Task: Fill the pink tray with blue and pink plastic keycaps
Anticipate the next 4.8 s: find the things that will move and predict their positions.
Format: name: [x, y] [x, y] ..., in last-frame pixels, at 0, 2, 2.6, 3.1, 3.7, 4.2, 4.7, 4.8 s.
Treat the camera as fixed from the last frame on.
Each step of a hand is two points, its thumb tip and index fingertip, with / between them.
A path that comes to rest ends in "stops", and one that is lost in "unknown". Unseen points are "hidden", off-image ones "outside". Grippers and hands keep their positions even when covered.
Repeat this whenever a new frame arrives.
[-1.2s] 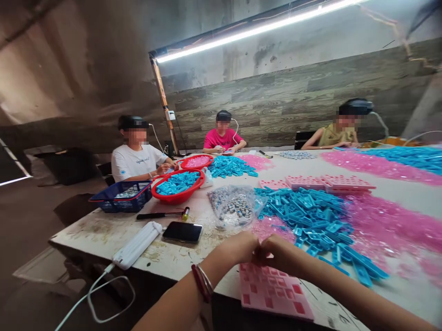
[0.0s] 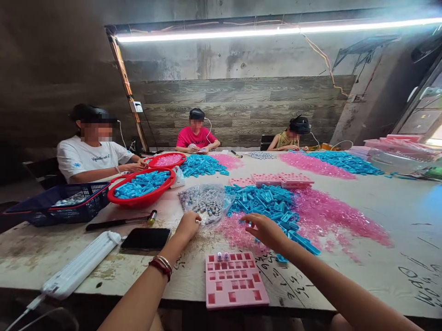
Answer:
small silver-blue key switch: [200, 217] hidden hidden hidden [234, 251] stops
left hand: [193, 223]/[200, 221] [236, 236]/[233, 230] [232, 231]/[232, 226] [235, 231]/[236, 230] [236, 255]/[233, 254] [230, 256]/[231, 257] stops
right hand: [248, 228]/[239, 223] [247, 252]/[243, 258] [236, 237]/[228, 232] [236, 240]/[229, 236] [236, 257]/[233, 258] [244, 252]/[235, 252] [249, 245]/[235, 245] [249, 245]/[235, 245]

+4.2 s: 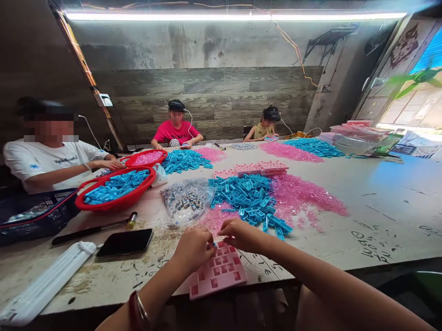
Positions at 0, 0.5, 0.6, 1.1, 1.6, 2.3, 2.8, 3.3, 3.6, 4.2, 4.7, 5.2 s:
right hand: [226, 241]/[218, 242] [231, 234]/[218, 236] [231, 233]/[218, 236] [231, 233]/[217, 235] [227, 237]/[217, 236] [215, 249]/[213, 248] [213, 249]/[213, 250] [217, 248]/[213, 251] [215, 250]/[213, 251] [211, 250]/[216, 254] [216, 249]/[216, 254] [216, 247]/[216, 254]

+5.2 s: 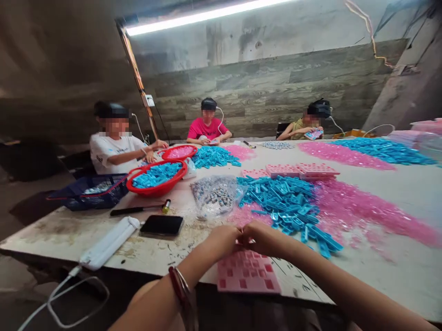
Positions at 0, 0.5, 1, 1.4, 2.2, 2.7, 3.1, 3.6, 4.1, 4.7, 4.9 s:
left hand: [246, 249]/[246, 248] [243, 250]/[243, 248] [240, 249]/[242, 248] [244, 257]/[241, 247] [247, 259]/[227, 250] [246, 259]/[228, 251] [247, 261]/[229, 253] [244, 260]/[237, 252] [223, 244]/[227, 240] [207, 208]/[218, 202] [209, 212]/[218, 202]
right hand: [246, 247]/[245, 254] [246, 249]/[243, 253] [242, 248]/[252, 248] [242, 249]/[260, 254] [238, 252]/[244, 252] [238, 252]/[244, 252] [237, 254]/[246, 254] [245, 257]/[246, 255] [266, 225]/[257, 220] [255, 229]/[242, 222] [258, 229]/[243, 224]

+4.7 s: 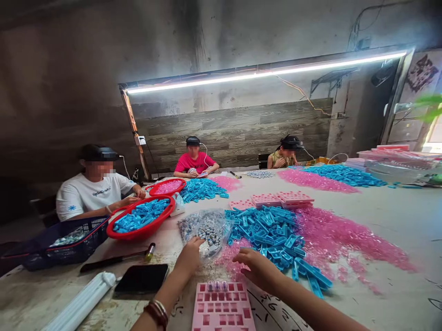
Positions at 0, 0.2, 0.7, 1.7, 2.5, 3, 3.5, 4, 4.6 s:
small silver-blue key switch: hidden hidden hidden [200, 243] [217, 249] [225, 264] [229, 275] [234, 286] hidden
left hand: [195, 249]/[206, 240] [197, 253]/[207, 241] [199, 250]/[208, 243] [200, 249]/[204, 241] [213, 254]/[219, 250] [224, 272]/[230, 263] [228, 288]/[235, 285] [229, 292]/[234, 285] [228, 288]/[232, 286]
right hand: [245, 271]/[231, 263] [248, 271]/[232, 265] [248, 268]/[238, 264] [245, 304]/[237, 302] [253, 283]/[241, 282] [254, 280]/[242, 278] [253, 282]/[242, 280] [254, 282]/[243, 280] [248, 281]/[237, 277]

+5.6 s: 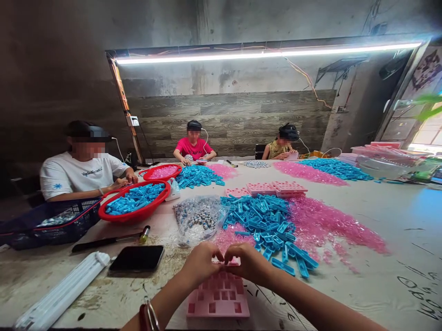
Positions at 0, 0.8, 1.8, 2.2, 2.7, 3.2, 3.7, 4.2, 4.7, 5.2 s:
left hand: [226, 264]/[224, 263] [227, 265]/[229, 267] [224, 266]/[224, 267] [224, 268]/[225, 267] [225, 267]/[225, 270] [191, 234]/[201, 229] [198, 237]/[202, 236] [216, 255]/[222, 251] [229, 268]/[238, 264] [231, 268]/[240, 275]
right hand: [225, 270]/[225, 267] [224, 268]/[223, 268] [227, 268]/[224, 268] [228, 268]/[226, 267] [231, 271]/[224, 271] [237, 256]/[220, 255] [236, 257]/[227, 258] [240, 254]/[233, 262] [241, 256]/[234, 257] [242, 255]/[235, 257]

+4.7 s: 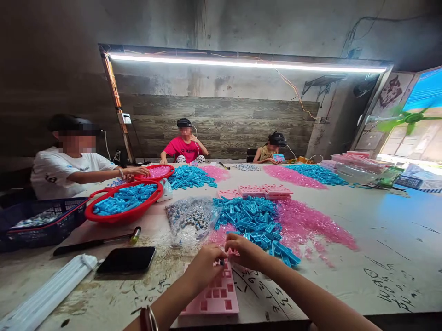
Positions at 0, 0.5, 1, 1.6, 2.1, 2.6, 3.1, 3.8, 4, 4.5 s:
left hand: [220, 266]/[229, 262] [222, 266]/[231, 273] [224, 267]/[230, 273] [222, 268]/[230, 274] [223, 273]/[231, 274] [222, 276]/[231, 275] [221, 275]/[231, 276] [223, 274]/[229, 274] [222, 274]/[229, 273] [222, 276]/[224, 273]
right hand: [232, 255]/[226, 256] [233, 255]/[226, 256] [232, 254]/[226, 259] [233, 251]/[225, 257] [234, 247]/[229, 243] [242, 256]/[240, 253] [247, 262]/[242, 262] [240, 264]/[235, 261] [240, 257]/[240, 257] [241, 253]/[240, 249]

